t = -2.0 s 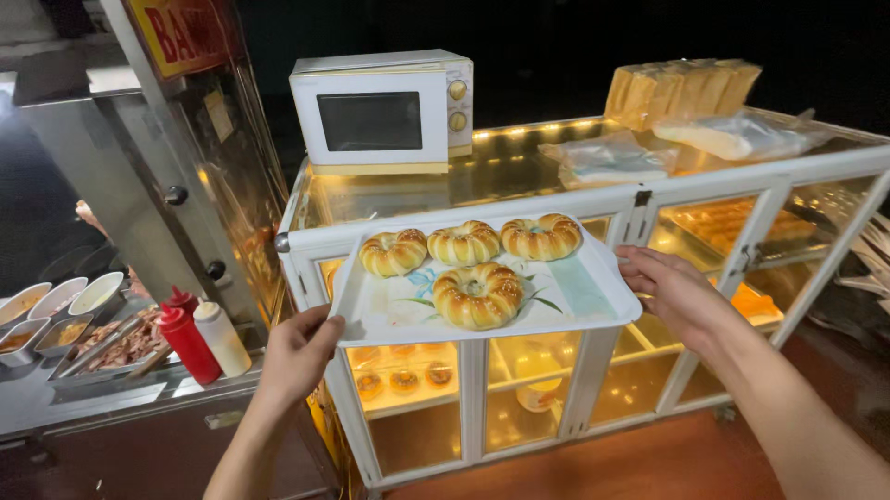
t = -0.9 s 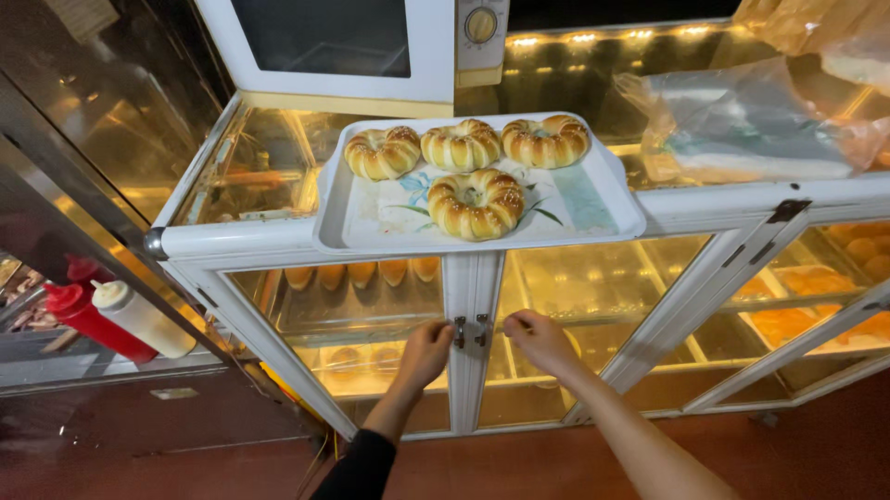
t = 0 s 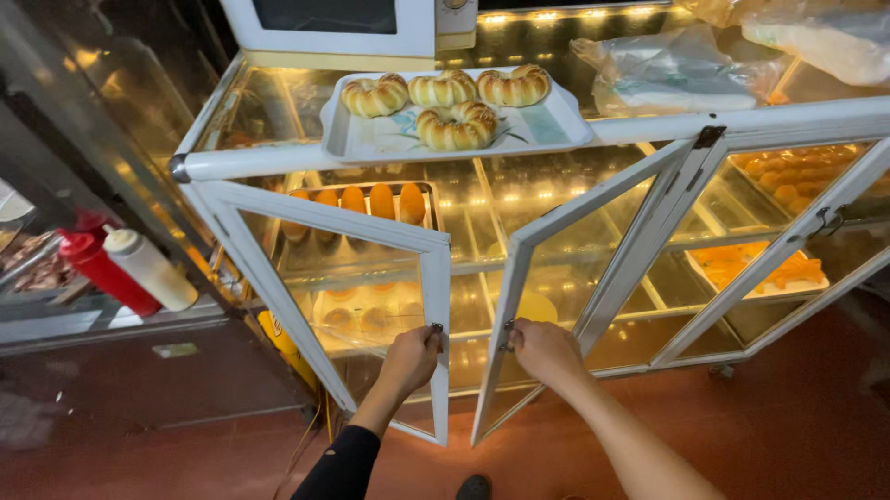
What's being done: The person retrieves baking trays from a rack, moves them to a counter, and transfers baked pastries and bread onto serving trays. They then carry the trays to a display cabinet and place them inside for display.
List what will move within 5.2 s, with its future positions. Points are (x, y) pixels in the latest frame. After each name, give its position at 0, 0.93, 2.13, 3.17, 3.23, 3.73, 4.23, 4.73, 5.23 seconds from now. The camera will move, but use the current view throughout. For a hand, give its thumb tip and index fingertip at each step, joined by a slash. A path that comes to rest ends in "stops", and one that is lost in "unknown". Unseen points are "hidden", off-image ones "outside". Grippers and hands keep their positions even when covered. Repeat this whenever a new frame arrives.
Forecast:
white tray of ring pastries: (453, 118) (453, 118) (453, 118) (453, 118) (453, 118) (453, 118) (453, 118) (453, 118) (464, 147)
white-framed glass cabinet door: (350, 317) (212, 385) (192, 375) stops
white-framed glass cabinet door: (573, 285) (658, 333) stops
steel tray of five oval buns: (355, 222) (355, 222) (376, 189) (371, 178) (371, 178) (366, 158) stops
left hand: (436, 338)/(438, 342) (90, 456)/(61, 451) (368, 225)/(369, 226) (385, 206)/(387, 181) (398, 213)/(398, 187) (395, 242)/(382, 218) (279, 283)/(232, 258) (390, 169)/(403, 181) (368, 184)/(390, 183)
right hand: (511, 329)/(514, 332) (430, 308)/(422, 289) (474, 222)/(476, 212) (509, 221)/(501, 215) (520, 219)/(511, 214) (553, 215)/(536, 203) (543, 192)/(521, 180) (553, 203)/(533, 201) (643, 211)/(615, 212)

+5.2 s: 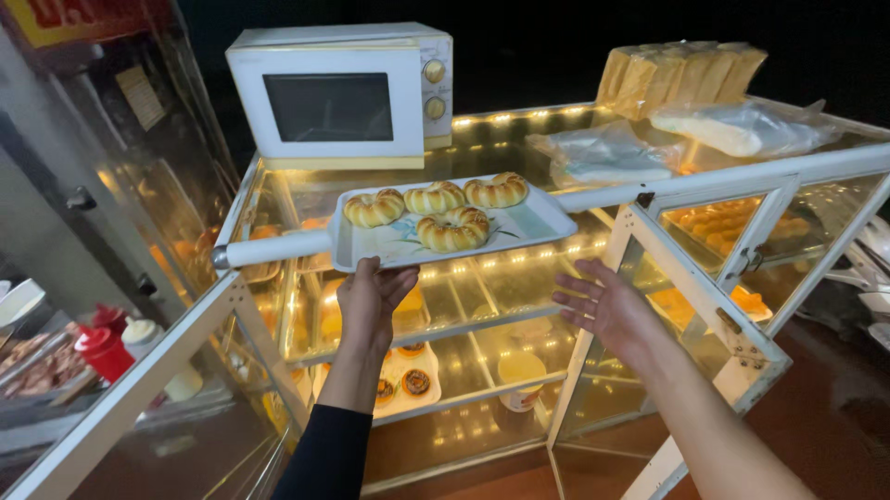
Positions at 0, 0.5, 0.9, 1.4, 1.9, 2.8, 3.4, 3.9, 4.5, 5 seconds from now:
white tray of ring pastries: (449, 222) (456, 361) (404, 355) (371, 314) (371, 319) (341, 305) stops
white-framed glass cabinet door: (195, 417) (195, 417) (195, 417) (195, 417) (195, 417) (195, 417) (372, 434) (381, 389) (371, 333) (351, 302)
white-framed glass cabinet door: (654, 361) (654, 361) (654, 361) (654, 361) (654, 361) (654, 361) (640, 379) (599, 375) (522, 329) (507, 298)
left hand: (373, 258)/(389, 257) (343, 428)/(358, 424) (336, 407)/(349, 404) (323, 370)/(335, 379) (320, 366)/(330, 373) (352, 329)/(322, 302) (418, 343)/(401, 343) (445, 280)/(445, 274) (448, 247)/(446, 220) (450, 245)/(448, 224)
right hand: (596, 259)/(575, 262) (592, 332)/(558, 341) (507, 364)/(495, 373) (446, 328)/(441, 334) (444, 330)/(447, 327) (495, 327)/(476, 307) (703, 328)/(759, 305) (621, 326)/(635, 324) (480, 257)/(488, 234) (470, 246)/(480, 210)

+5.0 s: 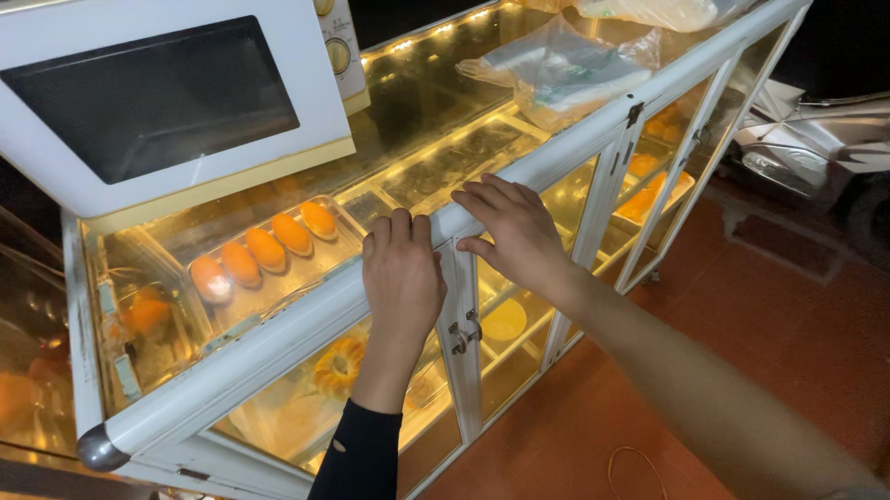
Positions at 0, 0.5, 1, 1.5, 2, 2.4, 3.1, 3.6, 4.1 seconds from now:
white-framed glass cabinet door: (348, 403) (424, 346) hidden hidden hidden hidden hidden hidden hidden
white-framed glass cabinet door: (526, 292) (543, 261) hidden hidden hidden hidden hidden hidden hidden
left hand: (437, 257)/(427, 232) (660, 317)/(645, 266) outside unknown
right hand: (460, 245)/(457, 195) (635, 281)/(579, 292) unknown

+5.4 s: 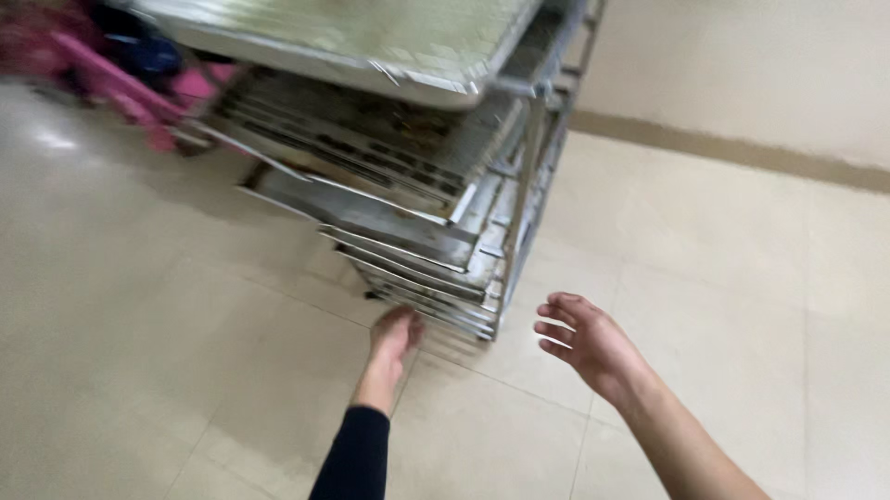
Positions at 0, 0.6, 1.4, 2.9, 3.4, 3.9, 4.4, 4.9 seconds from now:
stained metal baking tray: (424, 271) (412, 296) (312, 474) hidden hidden hidden hidden hidden
left hand: (416, 302)/(420, 297) (428, 332)/(422, 323) outside unknown
right hand: (562, 299)/(551, 301) (575, 362)/(563, 356) outside unknown

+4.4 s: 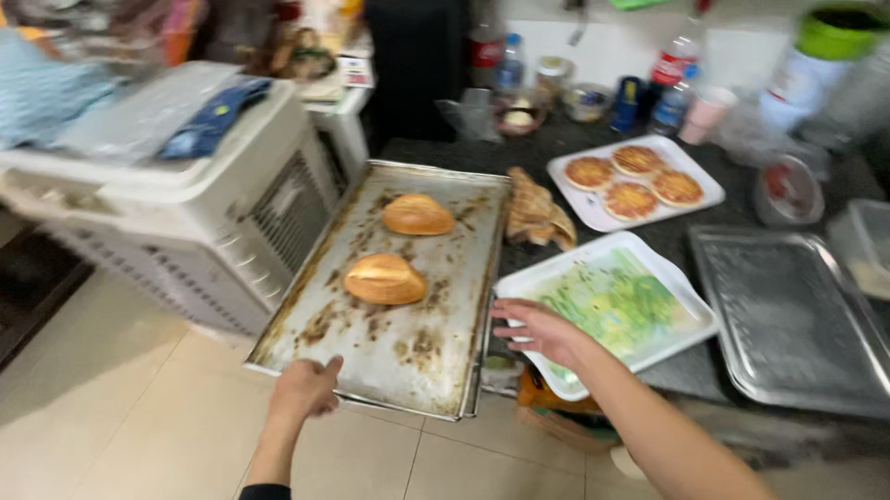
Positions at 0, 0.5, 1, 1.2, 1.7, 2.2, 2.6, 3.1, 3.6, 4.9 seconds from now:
stained metal baking tray: (389, 285) (416, 257) stops
white tray with green print: (609, 308) (609, 308) (611, 300) (603, 298) (548, 329) stops
stainless steel serving tray: (793, 317) (793, 317) (793, 317) (793, 317) (779, 301) (793, 299) (793, 281) (685, 248) (626, 268) (610, 279)
left hand: (344, 354)/(336, 390) (568, 335)/(555, 332) (647, 351)/(650, 344) (618, 355)/(626, 343) (745, 321)/(723, 313) (753, 319)/(727, 314) (752, 273)/(741, 271) (608, 227)/(584, 194) (543, 261)/(525, 243) (511, 254)/(490, 244)
right hand: (498, 301)/(486, 298) (790, 381)/(780, 383) (823, 344)/(804, 345) (806, 319)/(788, 322) outside outside outside/(880, 297) (733, 275)/(714, 275) (662, 308)/(642, 310) (666, 231)/(656, 244)

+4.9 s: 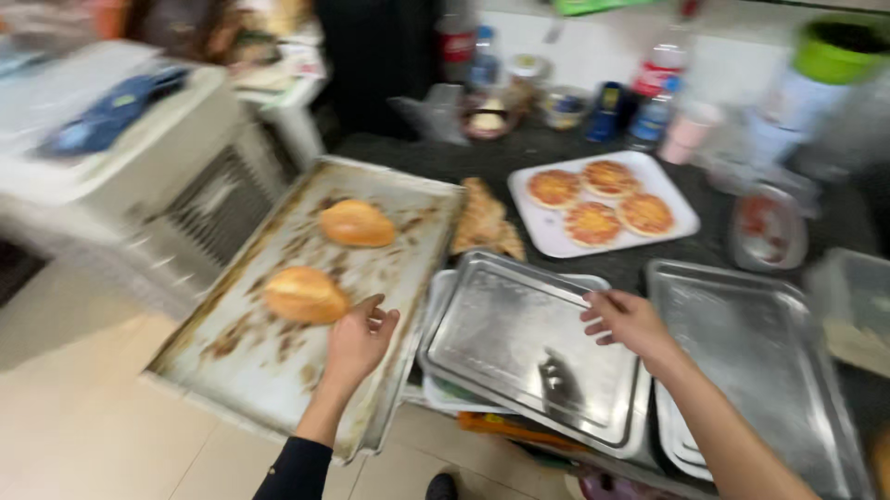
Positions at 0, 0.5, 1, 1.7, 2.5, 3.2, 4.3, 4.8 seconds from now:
oval bread roll with split crust: (306, 294) (306, 294) (307, 296) (429, 266) (477, 294) (465, 302) stops
oval bread roll: (356, 222) (356, 222) (356, 222) (356, 222) (356, 222) (353, 226) (516, 269) (528, 335)
left hand: (398, 309)/(383, 291) (258, 307)/(265, 299) (281, 305)/(284, 307) (399, 250)/(403, 247) (463, 259)/(463, 260) (322, 233)/(329, 236) (487, 247)/(486, 237) (526, 296)/(508, 283)
right hand: (587, 293)/(580, 302) (323, 237)/(328, 251) (294, 242)/(305, 265) (466, 228)/(452, 253) (517, 275)/(503, 296) (353, 177)/(360, 205) (571, 250)/(545, 272) (575, 322)/(549, 339)

